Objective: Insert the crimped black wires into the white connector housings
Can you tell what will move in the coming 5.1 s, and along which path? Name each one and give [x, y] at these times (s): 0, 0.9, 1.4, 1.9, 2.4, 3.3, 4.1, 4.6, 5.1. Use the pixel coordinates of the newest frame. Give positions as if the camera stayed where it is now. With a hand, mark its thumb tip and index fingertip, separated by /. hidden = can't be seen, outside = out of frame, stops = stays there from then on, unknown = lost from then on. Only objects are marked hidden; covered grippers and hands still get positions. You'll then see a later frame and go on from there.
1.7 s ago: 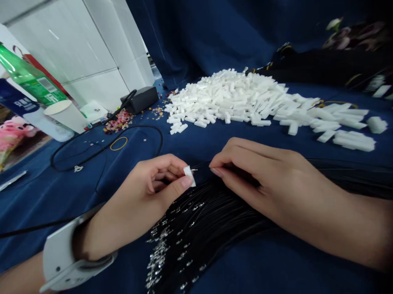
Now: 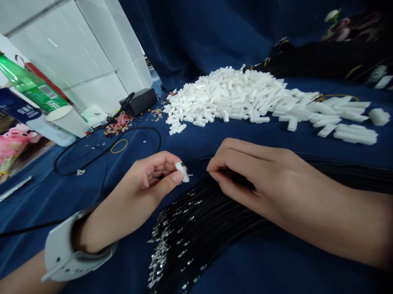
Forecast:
white connector housing: [182, 171] [189, 180] [178, 166] [178, 166] [184, 174] [184, 170] [180, 171] [184, 176] [186, 178]
small bunch of crimped black wires: [204, 165] [203, 175] [203, 154] [206, 149] [207, 160] [202, 158] [208, 156] [208, 161] [208, 164]
left hand: [188, 173]/[186, 173] [194, 182]/[193, 186] [185, 171]/[182, 169] [185, 171]/[181, 170] [194, 175]/[189, 176] [190, 174]/[188, 174] [185, 172]/[182, 176] [190, 177]/[186, 181] [194, 178]/[188, 184]
right hand: [217, 172]/[216, 181] [218, 184]/[214, 191] [223, 181]/[222, 195] [221, 173]/[226, 186] [218, 171]/[221, 186] [216, 180]/[209, 188] [220, 172]/[213, 183] [236, 177]/[216, 179] [230, 176]/[218, 186]

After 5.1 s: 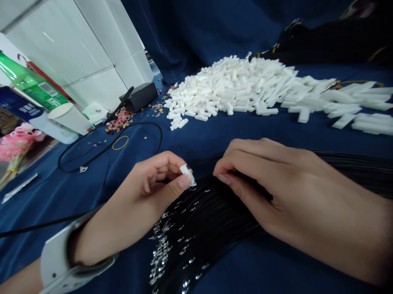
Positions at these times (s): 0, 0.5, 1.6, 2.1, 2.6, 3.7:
white connector housing: [188, 175] [186, 174] [193, 177] [160, 142] [172, 148] [175, 164]
small bunch of crimped black wires: [211, 159] [211, 161] [213, 163] [232, 116] [226, 118] [207, 161]
left hand: [196, 175]/[190, 181] [193, 173]/[189, 179] [200, 178]/[200, 184] [172, 144]/[167, 138] [174, 153]/[166, 140] [186, 160]/[179, 159]
right hand: [235, 172]/[222, 183] [238, 171]/[223, 181] [233, 188]/[218, 192] unknown

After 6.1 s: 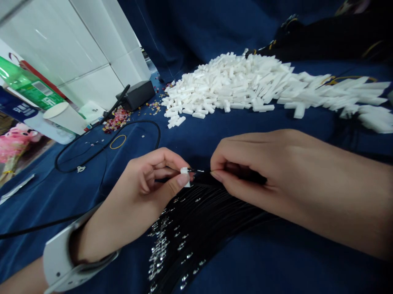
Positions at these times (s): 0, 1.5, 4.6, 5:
white connector housing: [185, 176] [189, 180] [175, 171] [176, 172]
small bunch of crimped black wires: [206, 170] [205, 173] [208, 152] [208, 155]
left hand: [195, 174]/[190, 175] [195, 175]/[196, 179] [190, 177]/[178, 165] [189, 172]/[180, 166]
right hand: [219, 163]/[221, 176] [219, 174]/[217, 186] unknown

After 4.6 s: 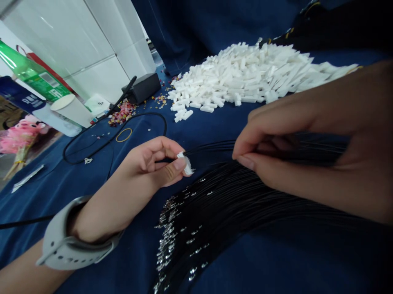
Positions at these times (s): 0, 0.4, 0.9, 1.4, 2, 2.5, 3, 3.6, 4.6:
white connector housing: [185, 164] [186, 165] [188, 167] [193, 172] [196, 174] [187, 161] [191, 165] [197, 171] [197, 172]
small bunch of crimped black wires: [221, 145] [220, 149] [224, 152] [212, 161] [211, 164] [211, 148] [215, 150] [217, 157] [214, 160]
left hand: [201, 171]/[189, 158] [199, 166]/[190, 159] [204, 167]/[192, 166] [208, 174]/[195, 167] [219, 173]/[202, 173] [194, 157]/[189, 156] [200, 160]/[192, 159] [204, 168]/[197, 167] [214, 175]/[201, 168]

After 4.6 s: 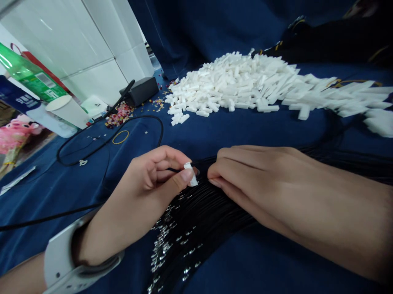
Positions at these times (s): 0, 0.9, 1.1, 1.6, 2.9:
white connector housing: [191, 174] [180, 159] [181, 163] [180, 162] [188, 175]
small bunch of crimped black wires: [208, 163] [201, 152] [202, 155] [209, 150] [207, 161]
left hand: [207, 177]/[195, 170] [190, 159]/[182, 154] [189, 161]/[182, 158] [189, 158]/[180, 155] [200, 172]/[190, 174]
right hand: [226, 175]/[227, 193] [218, 181]/[211, 189] [221, 174]/[216, 192] [246, 173]/[219, 177] [226, 177]/[216, 191]

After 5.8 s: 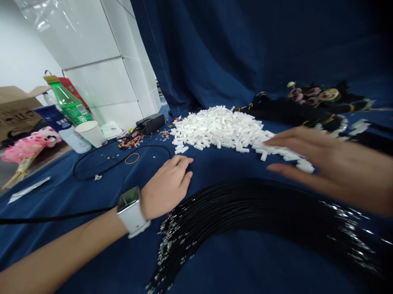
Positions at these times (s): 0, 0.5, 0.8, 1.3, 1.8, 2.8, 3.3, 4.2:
white connector housing: hidden hidden [194, 180] [191, 189] [192, 192] [190, 191] [199, 196] [208, 196]
crimped black wire: hidden hidden [210, 194] [217, 184] [214, 187] [215, 191] [215, 193] [214, 195]
left hand: [189, 169]/[194, 159] [194, 156]/[193, 149] [195, 179]/[196, 179] [205, 199]/[195, 194] [206, 204]/[194, 198] [206, 201]/[192, 197] [216, 206]/[199, 203] [204, 194]/[212, 200]
right hand: [259, 176]/[245, 156] [211, 200]/[211, 211] [221, 201]/[212, 202] [227, 185]/[221, 186] [225, 190]/[220, 190] [226, 196]/[222, 199] unknown

